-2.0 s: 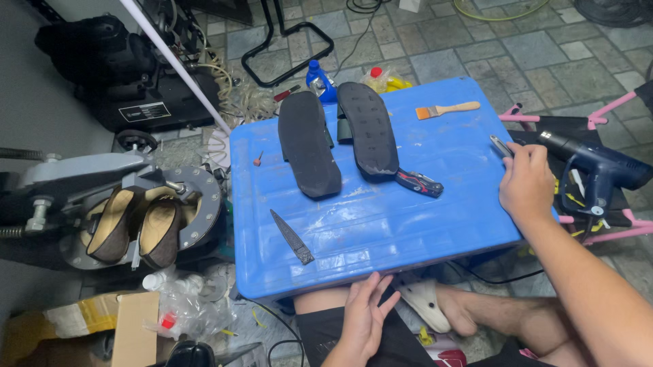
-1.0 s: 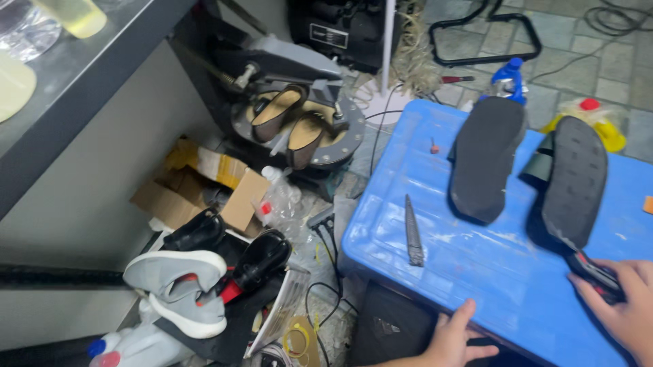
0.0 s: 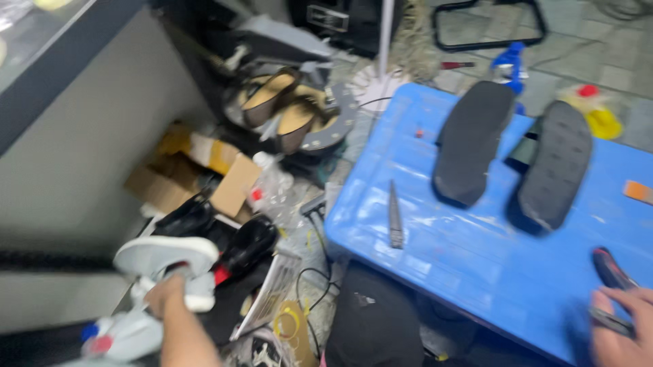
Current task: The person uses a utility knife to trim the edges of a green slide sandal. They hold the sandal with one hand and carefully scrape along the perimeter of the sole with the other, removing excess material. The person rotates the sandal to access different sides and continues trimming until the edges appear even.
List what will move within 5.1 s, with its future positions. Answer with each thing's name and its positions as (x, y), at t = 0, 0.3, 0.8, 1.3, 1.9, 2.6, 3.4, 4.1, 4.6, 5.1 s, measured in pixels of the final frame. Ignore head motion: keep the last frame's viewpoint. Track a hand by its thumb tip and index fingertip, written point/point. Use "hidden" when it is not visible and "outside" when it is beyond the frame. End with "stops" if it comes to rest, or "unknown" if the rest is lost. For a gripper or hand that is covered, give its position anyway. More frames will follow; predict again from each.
green slide sandal with black sole: (553, 166) (553, 166) (553, 166) (553, 166) (553, 166) (553, 166) (553, 166) (578, 183) (590, 264) (649, 287)
slim metal utility knife with red end: (612, 322) (527, 326) outside outside outside outside outside outside outside outside
gray sneaker with orange insole: (166, 257) (216, 275) (396, 339) outside outside outside outside outside stops
gray sneaker with orange insole: (192, 295) (237, 308) (384, 351) outside outside outside outside outside stops
left hand: (191, 268)/(159, 289) (221, 245)/(191, 256) (342, 234)/(321, 203) outside/(626, 320) (620, 335)/(592, 276) outside/(618, 321) outside (579, 243)/(577, 167) (527, 249)/(585, 271) (596, 296)/(621, 289)
right hand: (566, 289)/(578, 283) (515, 303)/(522, 302) outside outside outside outside outside outside outside outside/(651, 333)

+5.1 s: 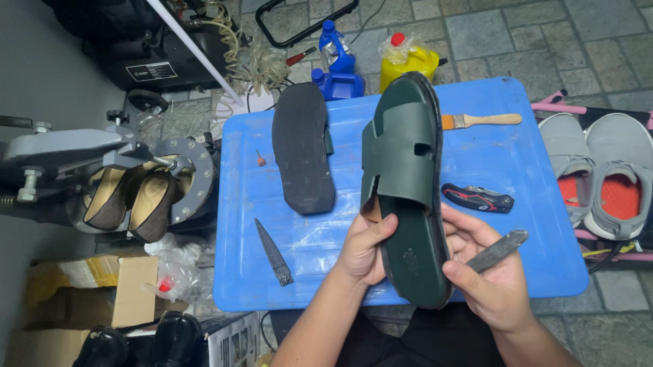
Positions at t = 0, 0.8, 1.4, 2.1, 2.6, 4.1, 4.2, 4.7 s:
green slide sandal with black sole: (408, 189) (405, 188) (419, 249) (447, 209) (458, 201) (391, 195) (387, 209) (417, 167)
slim metal utility knife with red end: (494, 254) (501, 256) (494, 205) hidden hidden (425, 214) stops
left hand: (393, 218)/(410, 195) (390, 212)/(408, 191) (393, 264)/(419, 246) (409, 265)/(390, 231) (430, 243)/(426, 220) (383, 233)/(395, 196) (376, 224)/(398, 190) (422, 275)/(392, 201)
right hand: (448, 265)/(442, 210) (462, 269)/(445, 221) (462, 217)/(465, 168) (469, 216)/(461, 157) (465, 227)/(458, 152) (393, 211)/(410, 162) (389, 231)/(411, 180) (429, 196)/(429, 147)

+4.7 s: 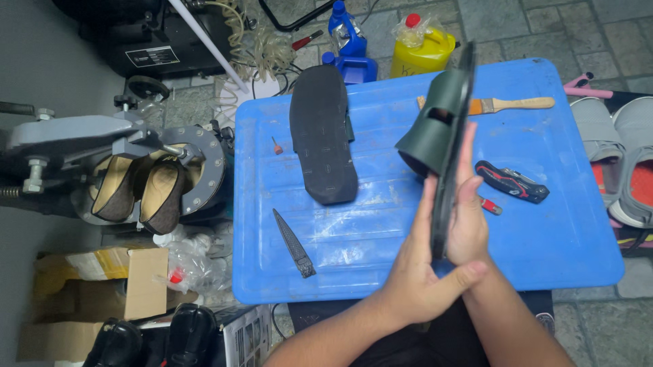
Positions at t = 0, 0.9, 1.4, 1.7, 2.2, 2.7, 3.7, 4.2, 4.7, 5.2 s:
green slide sandal with black sole: (445, 148) (425, 157) (439, 166) (428, 165) (444, 160) (419, 191) (409, 149) (430, 134) (449, 127) (441, 127)
left hand: (466, 260)/(429, 183) (407, 210)/(403, 193) (405, 209)/(411, 197) (460, 204)/(417, 141) (483, 152)/(443, 90) (415, 142)/(409, 126) (348, 103)/(352, 97) (406, 124)/(347, 91) (444, 142)/(378, 93) (439, 143)/(393, 97)
right hand: (471, 176)/(464, 126) (428, 174)/(429, 149) (476, 182)/(433, 160) (487, 161)/(438, 144) (488, 152)/(445, 134) (467, 141)/(437, 132) (469, 197)/(460, 177) (469, 193)/(474, 163) (497, 178)/(492, 153) (487, 181)/(478, 159)

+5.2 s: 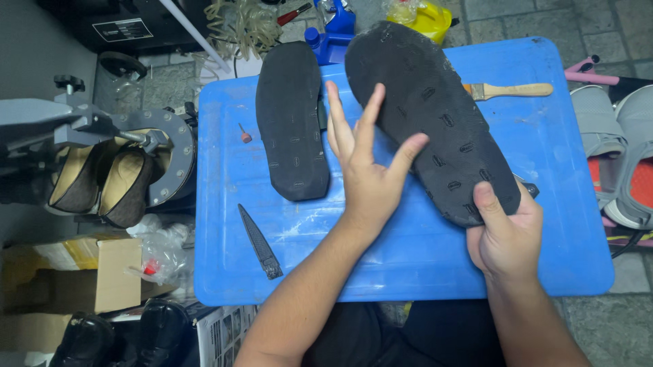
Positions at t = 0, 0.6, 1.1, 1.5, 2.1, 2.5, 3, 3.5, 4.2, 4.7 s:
green slide sandal with black sole: (431, 122) (411, 121) (391, 132) (412, 133) (450, 124) (415, 199) (414, 181) (396, 192) (401, 196) (396, 196)
slim metal utility knife with red end: hidden hidden (460, 195) (460, 195) (460, 195) (460, 195) (460, 195) (460, 195) (462, 181) (503, 183)
black and red folding knife: (529, 189) (529, 189) (529, 189) (529, 189) (529, 189) (529, 189) (529, 189) (499, 158) (523, 170) (523, 170)
left hand: (425, 144)/(372, 89) (426, 159)/(390, 99) (356, 147)/(391, 139) (385, 153)/(400, 120) (414, 160)/(416, 110) (390, 135)/(398, 110) (383, 130)/(391, 120) (392, 130)/(371, 103) (408, 230)/(353, 202) (371, 199)/(357, 173)
right hand: (479, 188)/(471, 161) (463, 194)/(431, 145) (388, 239)/(387, 178) (424, 217)/(402, 198) (461, 155)/(484, 125) (431, 192)/(419, 170) (445, 209)/(437, 169) (489, 177)/(488, 161) (464, 192)/(460, 169) (494, 186)/(487, 154)

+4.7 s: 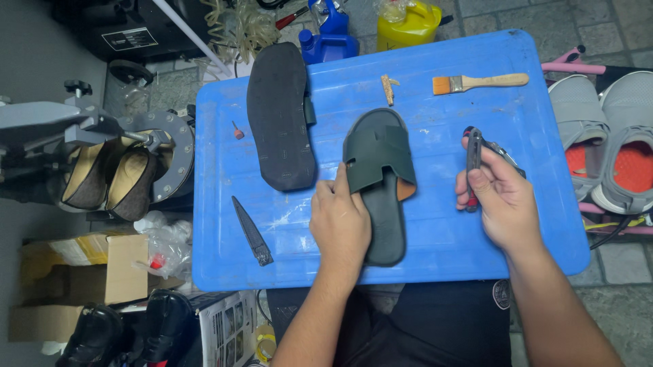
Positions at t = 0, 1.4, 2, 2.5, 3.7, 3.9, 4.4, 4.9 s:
green slide sandal with black sole: (379, 186) (365, 115) (353, 123) (354, 128) (348, 122) (347, 120) (347, 117) (352, 115)
slim metal utility knife with red end: (473, 169) (439, 206) (426, 219) (422, 216) (415, 211) (417, 215) (417, 207) (412, 202)
left hand: (355, 189)/(342, 165) (364, 137)/(373, 127) (348, 149)/(365, 143) (355, 149)/(371, 149) (346, 140)/(362, 141) (345, 138)/(360, 138) (345, 129)/(359, 129) (350, 132)/(355, 126)
right hand: (469, 173)/(464, 144) (446, 205)/(447, 187) (420, 230)/(427, 213) (416, 225)/(425, 210) (424, 228)/(414, 204) (427, 225)/(413, 202) (432, 214)/(413, 205) (414, 215)/(408, 193)

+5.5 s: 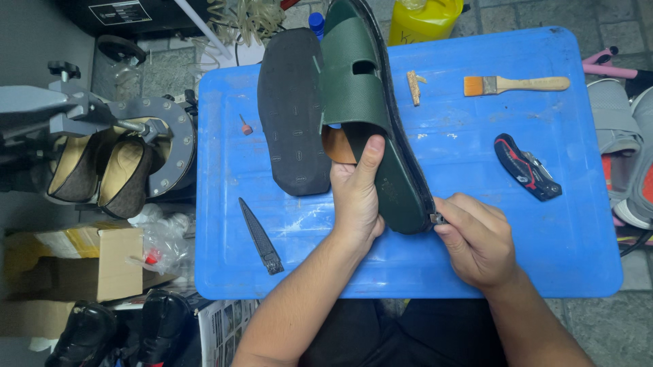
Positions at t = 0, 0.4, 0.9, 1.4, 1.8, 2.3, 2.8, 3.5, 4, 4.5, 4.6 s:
green slide sandal with black sole: (369, 114) (368, 119) (373, 121) (372, 121) (376, 121) (376, 122) (381, 123) (386, 123) (387, 128) stops
slim metal utility knife with red end: (439, 218) (441, 222) (443, 223) (444, 222) (445, 222) (444, 219) (446, 215) (448, 209) (437, 202) (431, 201) (431, 202)
left hand: (376, 139)/(376, 136) (378, 146)/(379, 142) (382, 150)/(378, 139) (383, 151)/(376, 136) (385, 152)/(376, 134) (387, 155)/(378, 133) (396, 156)/(386, 137) (403, 156)/(395, 137) (394, 153)/(391, 142) stops
right hand: (432, 221)/(430, 197) (433, 224)/(432, 200) (435, 224)/(432, 202) (437, 224)/(434, 201) (438, 223)/(435, 201) (440, 220)/(435, 200) (442, 217)/(436, 197) (446, 211)/(438, 187) (438, 205)/(429, 183) (432, 205)/(423, 185) (431, 206)/(423, 185)

